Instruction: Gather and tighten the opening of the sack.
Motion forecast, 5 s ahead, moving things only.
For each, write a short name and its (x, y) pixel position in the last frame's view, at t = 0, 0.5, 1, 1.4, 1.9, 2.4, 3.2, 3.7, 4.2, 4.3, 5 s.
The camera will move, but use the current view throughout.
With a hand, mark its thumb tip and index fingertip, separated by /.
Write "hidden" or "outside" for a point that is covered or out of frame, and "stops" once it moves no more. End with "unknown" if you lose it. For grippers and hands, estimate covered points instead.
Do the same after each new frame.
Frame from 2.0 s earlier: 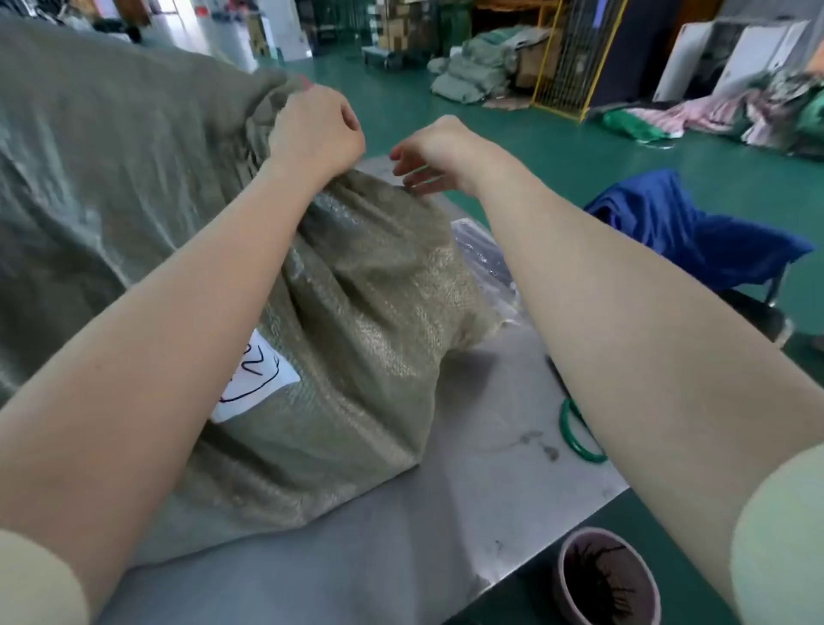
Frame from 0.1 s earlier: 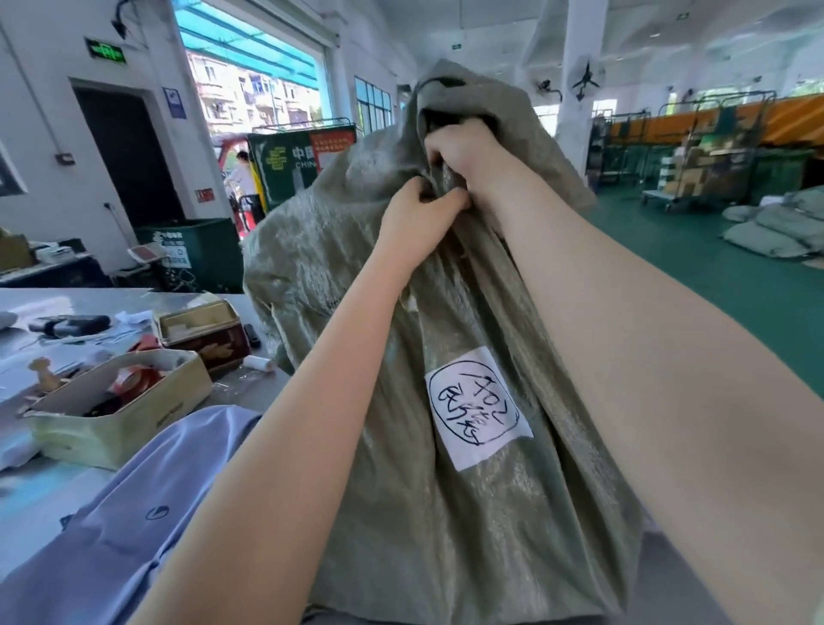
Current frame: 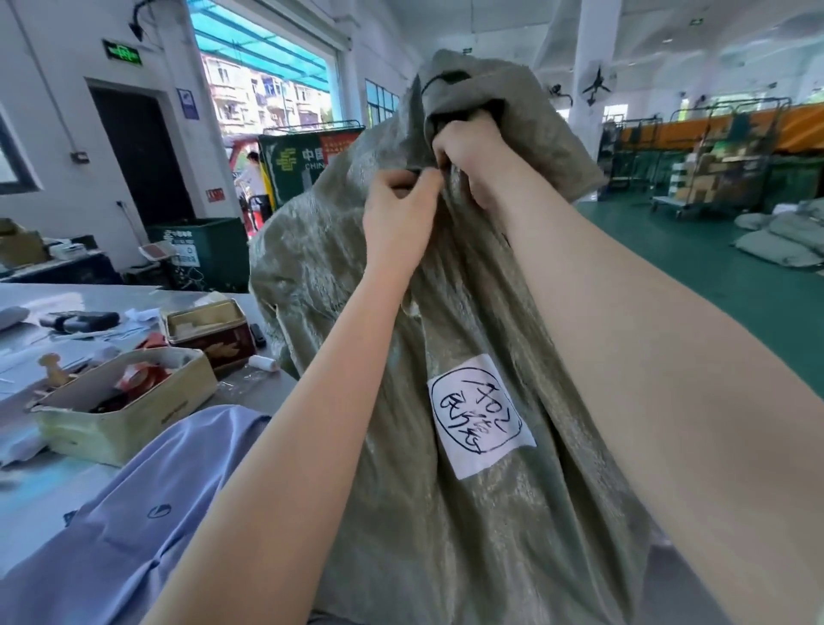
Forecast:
gray-green woven sack: (451, 354) (454, 333) (458, 338) (453, 348) (470, 357) (464, 374) (477, 386) (471, 389) (484, 395) (492, 389) (532, 375)
left hand: (435, 170)/(417, 179) (406, 135)/(408, 136) (427, 125)/(440, 121) (383, 210)/(340, 209) (405, 225)/(406, 210) (344, 245)/(325, 226) (418, 248)/(430, 244) (442, 294)/(403, 287) (451, 299)/(423, 278) (473, 294)/(438, 272) (603, 274)/(600, 277)
right hand: (445, 159)/(442, 143) (434, 137)/(427, 135) (421, 207)/(435, 175) (426, 178)/(449, 161) (393, 229)/(392, 237) (400, 252)/(395, 243) (400, 291)/(402, 295) unknown

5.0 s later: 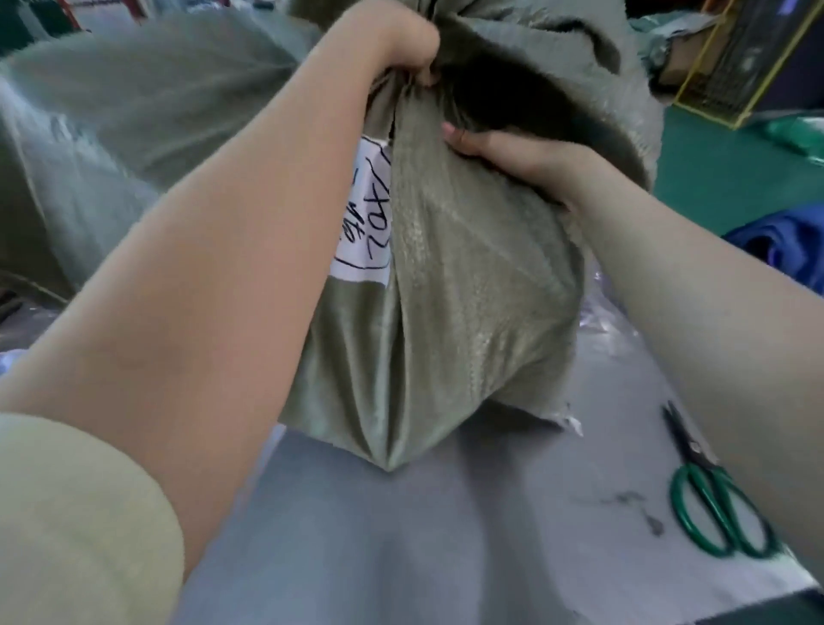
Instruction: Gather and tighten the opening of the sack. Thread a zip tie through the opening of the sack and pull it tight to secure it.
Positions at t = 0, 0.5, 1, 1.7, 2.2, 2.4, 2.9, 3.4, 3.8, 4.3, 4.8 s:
gray-green woven sack: (373, 213) (415, 193) (402, 225) (369, 283) (338, 305) (324, 301) (308, 308) (314, 304) (364, 318) (391, 319) (375, 324)
left hand: (422, 67)/(423, 78) (587, 187)/(571, 178) (578, 232)/(574, 228) (504, 351)/(504, 348) (455, 363)/(465, 363) (441, 370)/(433, 366) (433, 375)/(426, 371) (568, 306)/(563, 233) (618, 365)/(637, 343) (645, 299)/(598, 284) (651, 361)/(665, 347)
right hand: (434, 130)/(446, 147) (563, 212)/(555, 218) (553, 263)/(545, 261) (514, 371)/(517, 364) (528, 343)/(532, 318) (534, 338)/(534, 350) (530, 302)/(534, 317) (590, 309)/(593, 321) (648, 309)/(615, 318) (698, 356)/(676, 350) (673, 363)/(679, 356)

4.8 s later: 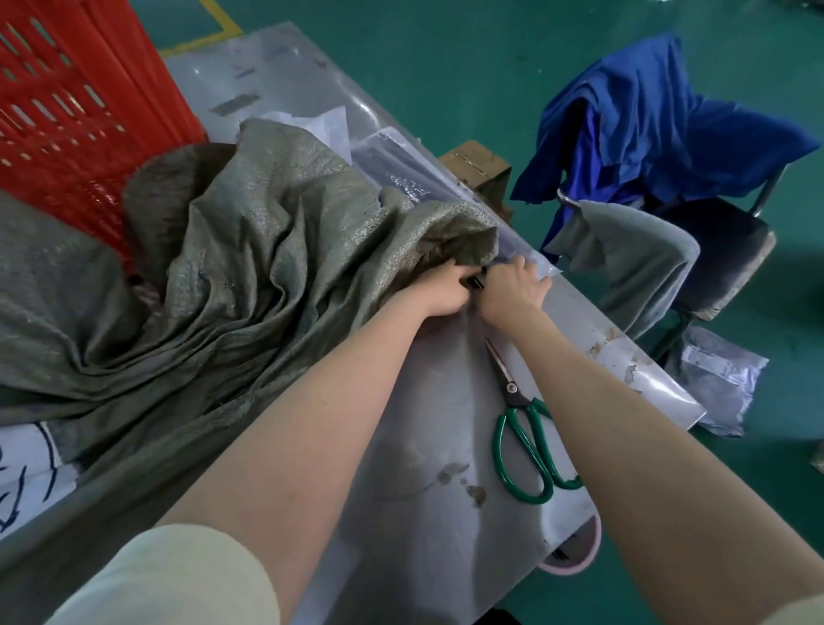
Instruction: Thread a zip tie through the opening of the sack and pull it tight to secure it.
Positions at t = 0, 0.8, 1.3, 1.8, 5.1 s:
gray-green woven sack: (90, 374) (90, 374) (90, 374) (90, 374) outside
black zip tie: hidden (483, 288) (467, 315) (470, 330) hidden
left hand: (463, 294)/(480, 268) (478, 295)/(486, 301) (469, 331)/(469, 345) (444, 354)/(460, 368) (252, 409)/(233, 303)
right hand: (487, 288)/(495, 274) (482, 292)/(485, 310) (501, 298)/(504, 302) (465, 353)/(470, 362) unknown

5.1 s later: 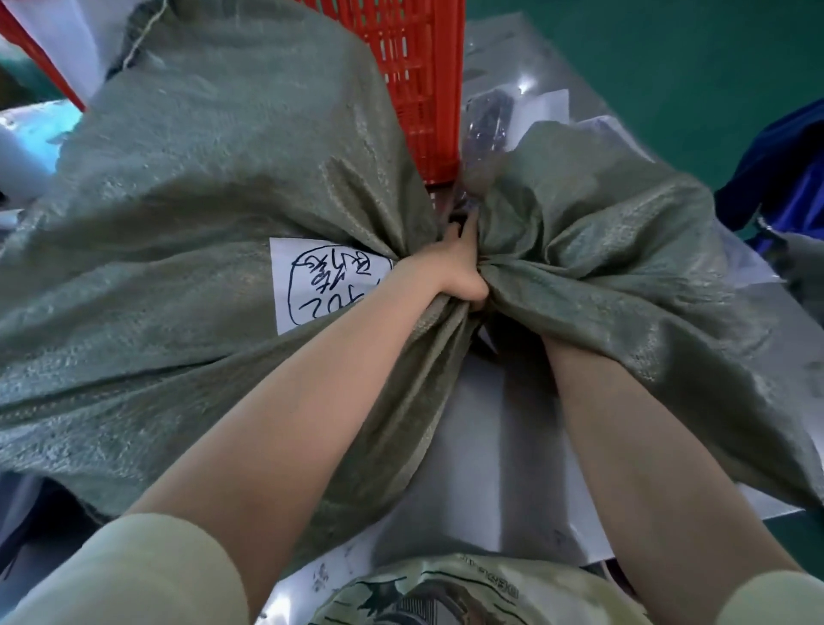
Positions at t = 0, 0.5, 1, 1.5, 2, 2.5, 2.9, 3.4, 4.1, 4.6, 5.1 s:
black zip tie: hidden hidden (518, 410) (507, 458) (503, 277) (515, 294) (511, 289) (510, 327) (503, 331) (490, 343) (483, 351)
left hand: (479, 308)/(475, 224) (484, 304)/(513, 285) (481, 318)/(487, 309) (476, 303)/(463, 279) (483, 311)/(472, 291) (500, 238)/(508, 227) (502, 274)/(531, 263) (503, 312)/(531, 308) (494, 318)/(516, 315) (486, 332)/(497, 335) (477, 340)/(482, 349)

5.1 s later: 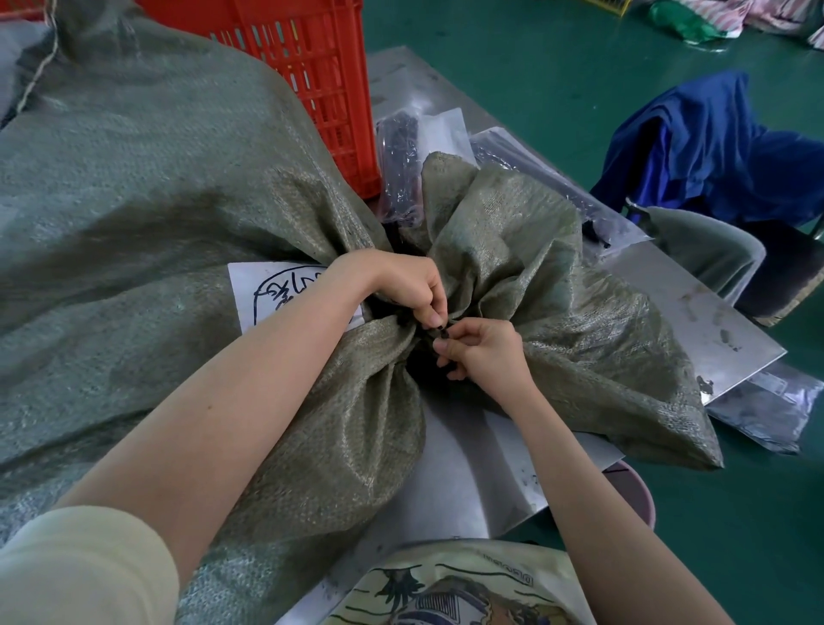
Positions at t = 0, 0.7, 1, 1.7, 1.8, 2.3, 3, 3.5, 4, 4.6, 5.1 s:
black zip tie: (442, 330) (454, 311) (452, 313) (452, 302) (451, 306) (447, 317) (445, 326) (421, 329) (413, 326) (433, 313) (421, 315)
left hand: (434, 323)/(441, 327) (432, 309)/(431, 311) (436, 312)/(431, 322) (430, 301)/(437, 307) (431, 302)/(438, 308) (430, 306)/(440, 315) (452, 332)/(456, 322) (418, 332)/(427, 323) (412, 330)/(423, 323) (440, 310)/(436, 301) (428, 312)/(422, 306)
right hand: (433, 342)/(439, 341) (454, 313)/(445, 329) (456, 312)/(449, 331) (451, 307)/(464, 285) (462, 305)/(459, 301) (446, 342)/(457, 354) (445, 317)/(446, 344) (428, 341)/(428, 357) (416, 336)/(413, 356) (466, 303)/(457, 357) (469, 301)/(463, 334)

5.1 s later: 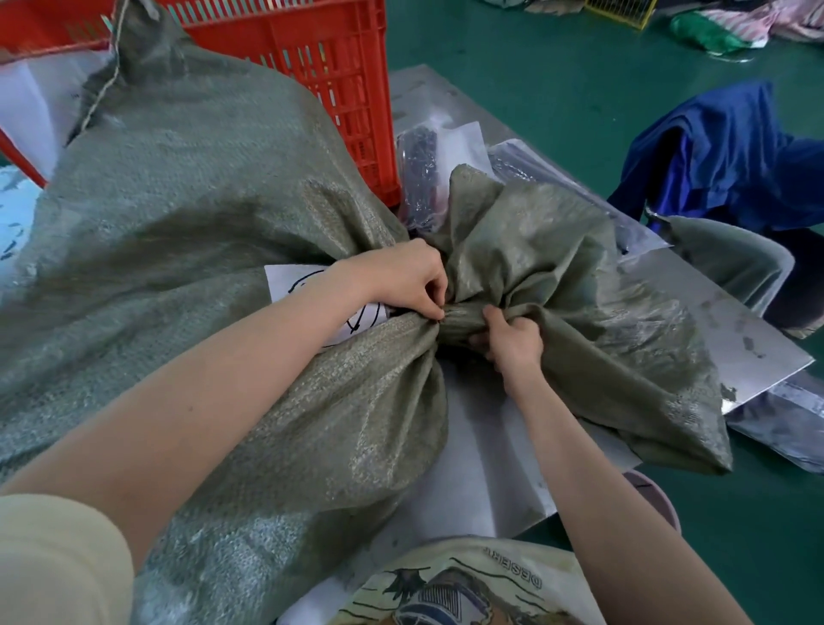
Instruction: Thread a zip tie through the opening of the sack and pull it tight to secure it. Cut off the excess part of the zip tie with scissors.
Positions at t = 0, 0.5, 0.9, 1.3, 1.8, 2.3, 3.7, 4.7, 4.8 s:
gray-green woven sack: (264, 277) (262, 280) (262, 280) (262, 280) (262, 280) (291, 280) (362, 267) (272, 279) (272, 279)
black zip tie: (438, 318) (440, 322) (448, 330) (454, 351) (447, 369) (447, 379) (447, 379) (418, 210) (415, 209)
green-handled scissors: hidden hidden hidden hidden hidden hidden (612, 384) (525, 318) (524, 313)
left hand: (445, 312)/(439, 308) (439, 317)/(438, 311) (433, 311)/(444, 308) (428, 320)/(438, 310) (422, 314)/(431, 305) (535, 314)/(541, 330) (576, 275)/(605, 251) (445, 270)/(444, 265) (440, 265)/(437, 261)
right hand: (485, 304)/(479, 335) (443, 331)/(451, 348) (444, 328)/(444, 362) (439, 340)/(446, 356) (437, 362)/(444, 384) (535, 386)/(521, 401) (615, 390)/(630, 399) (509, 332)/(529, 302) (511, 331)/(527, 298)

